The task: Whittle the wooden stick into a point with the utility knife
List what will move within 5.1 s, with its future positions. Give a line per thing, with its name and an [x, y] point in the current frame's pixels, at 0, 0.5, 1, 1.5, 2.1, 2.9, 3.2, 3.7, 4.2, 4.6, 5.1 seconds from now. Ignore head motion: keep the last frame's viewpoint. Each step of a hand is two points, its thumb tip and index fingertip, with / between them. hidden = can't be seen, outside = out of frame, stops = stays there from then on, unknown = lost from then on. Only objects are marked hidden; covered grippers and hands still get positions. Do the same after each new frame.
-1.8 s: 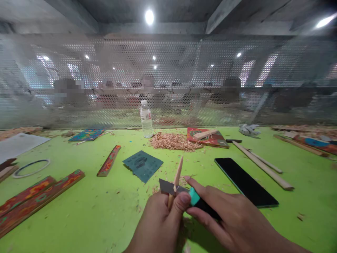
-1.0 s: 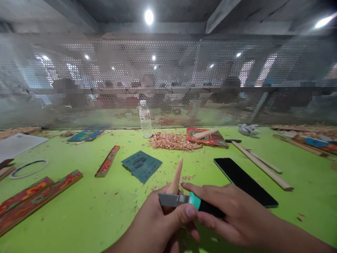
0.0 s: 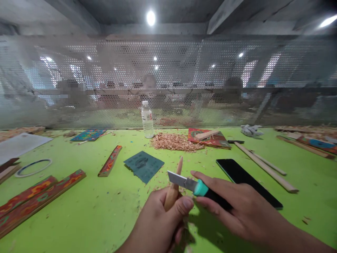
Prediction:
tapered wooden stick: [172, 195] [176, 191] [171, 194] [175, 194] [172, 196] [182, 192] [182, 199] [178, 190] [175, 190] [172, 198] [171, 194]
black and teal utility knife: [201, 189] [196, 200] [202, 185] [198, 201] [200, 189] [205, 181] [204, 182] [199, 202] [198, 201] [197, 199] [199, 191]
left hand: [195, 193]/[186, 212] [196, 193]/[187, 228] [194, 190]/[186, 211] [199, 194]/[186, 222] [190, 188]/[181, 231] [188, 188]/[192, 196] [200, 207]/[195, 206] [203, 204]/[196, 216] [201, 196]/[188, 221] [198, 191]/[179, 222] [193, 186]/[177, 221]
right hand: [200, 198]/[187, 176] [196, 211]/[184, 184] [203, 194]/[190, 172] [201, 214]/[186, 184] [203, 203]/[193, 172] [204, 189]/[191, 177] [203, 191]/[190, 180] [196, 215]/[185, 204] [199, 214]/[185, 185] [195, 210]/[183, 185] [201, 203]/[191, 174]

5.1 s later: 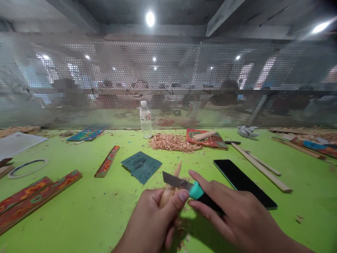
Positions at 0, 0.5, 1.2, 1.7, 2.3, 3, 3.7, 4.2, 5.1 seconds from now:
black and teal utility knife: [196, 191] [195, 199] [204, 182] [195, 197] [194, 193] [193, 200] [205, 181] [193, 197] [200, 178]
left hand: [190, 186]/[174, 222] [200, 198]/[190, 205] [187, 188]/[178, 216] [198, 196]/[191, 203] [186, 189]/[173, 212] [193, 196]/[192, 205] [186, 187]/[180, 208] [189, 193]/[184, 210] [182, 187]/[177, 201]
right hand: [198, 203]/[188, 175] [194, 210]/[181, 185] [205, 193]/[196, 167] [194, 207]/[182, 185] [196, 208]/[188, 181] [192, 211]/[181, 185] [203, 191]/[194, 169] [191, 208]/[181, 183] [198, 185]/[201, 189]

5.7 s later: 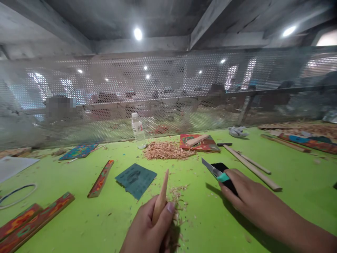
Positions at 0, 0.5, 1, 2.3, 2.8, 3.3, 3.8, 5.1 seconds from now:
tapered wooden stick: [160, 204] [158, 203] [159, 200] [168, 201] [165, 199] [160, 189] [172, 196] [176, 212]
black and teal utility knife: [223, 178] [179, 206] [195, 186] [183, 209] [183, 206] [191, 202] [200, 167] [190, 183]
left hand: [174, 201]/[170, 217] [172, 202]/[172, 195] [168, 197]/[170, 199] [173, 210]/[176, 216] [167, 197]/[173, 213] [154, 178]/[154, 178] [159, 183]/[171, 187] [179, 219]/[190, 224]
right hand: [221, 185]/[224, 186] [182, 222]/[179, 212] [200, 196]/[197, 194] [181, 226]/[182, 220] [184, 221]/[184, 216] [179, 212]/[184, 210] [187, 169]/[189, 172] [182, 192]/[178, 178]

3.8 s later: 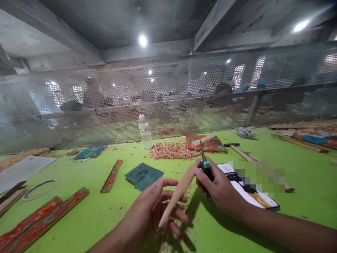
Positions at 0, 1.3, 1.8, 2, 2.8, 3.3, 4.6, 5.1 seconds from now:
tapered wooden stick: [179, 192] [183, 207] [183, 211] [181, 207] [166, 184] [172, 190] [167, 191] [163, 196]
black and teal utility knife: [206, 165] [196, 180] [194, 184] [194, 186] [203, 176] [201, 178] [186, 196] [190, 183]
left hand: [166, 179]/[178, 184] [186, 212]/[197, 219] [181, 198]/[195, 216] [179, 200]/[191, 211] [175, 188]/[184, 222] [175, 196]/[170, 200] [178, 195]/[174, 204] [177, 187]/[169, 207]
right hand: [193, 167]/[195, 170] [188, 189]/[185, 176] [187, 193]/[184, 182] [186, 195]/[184, 185] [187, 183]/[194, 190] [188, 182]/[191, 189] [186, 206]/[179, 189] [188, 192]/[185, 180]

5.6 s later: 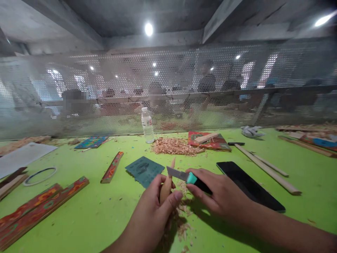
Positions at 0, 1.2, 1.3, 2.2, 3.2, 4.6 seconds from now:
tapered wooden stick: [166, 189] [170, 184] [170, 183] [175, 181] [173, 184] [172, 186]
black and teal utility knife: [191, 179] [192, 181] [191, 181] [193, 194] [191, 185] [193, 181]
left hand: [181, 188]/[176, 190] [186, 181]/[181, 193] [186, 181]/[180, 194] [191, 187]/[191, 196] [187, 177]/[179, 202] [191, 187]/[185, 195]
right hand: [190, 185]/[184, 176] [192, 189]/[195, 189] [194, 190]/[197, 190] [195, 199]/[199, 198] [197, 190]/[197, 191] [189, 186]/[192, 191]

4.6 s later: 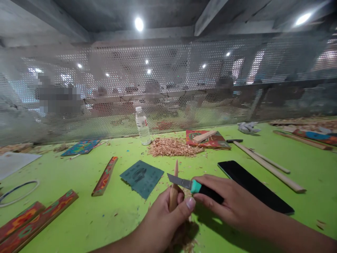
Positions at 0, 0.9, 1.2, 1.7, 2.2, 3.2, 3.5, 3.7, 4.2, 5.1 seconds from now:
black and teal utility knife: [196, 187] [195, 201] [195, 196] [196, 186] [195, 201] [202, 179] [197, 198] [198, 202] [197, 202] [202, 181]
left hand: [196, 197]/[188, 204] [196, 199]/[189, 214] [196, 191]/[186, 225] [197, 198]/[188, 210] [200, 202]/[197, 222] [192, 196]/[187, 210] [197, 202]/[191, 214] [202, 206]/[194, 212] [199, 203]/[189, 237] [195, 195]/[190, 218]
right hand: [193, 194]/[196, 198] [193, 212]/[192, 206] [194, 208]/[189, 196] [195, 197]/[191, 185] [194, 214]/[189, 203] [202, 190]/[193, 173] [195, 210]/[190, 197] [197, 215]/[189, 201] [195, 216]/[194, 205] [202, 191]/[196, 176]

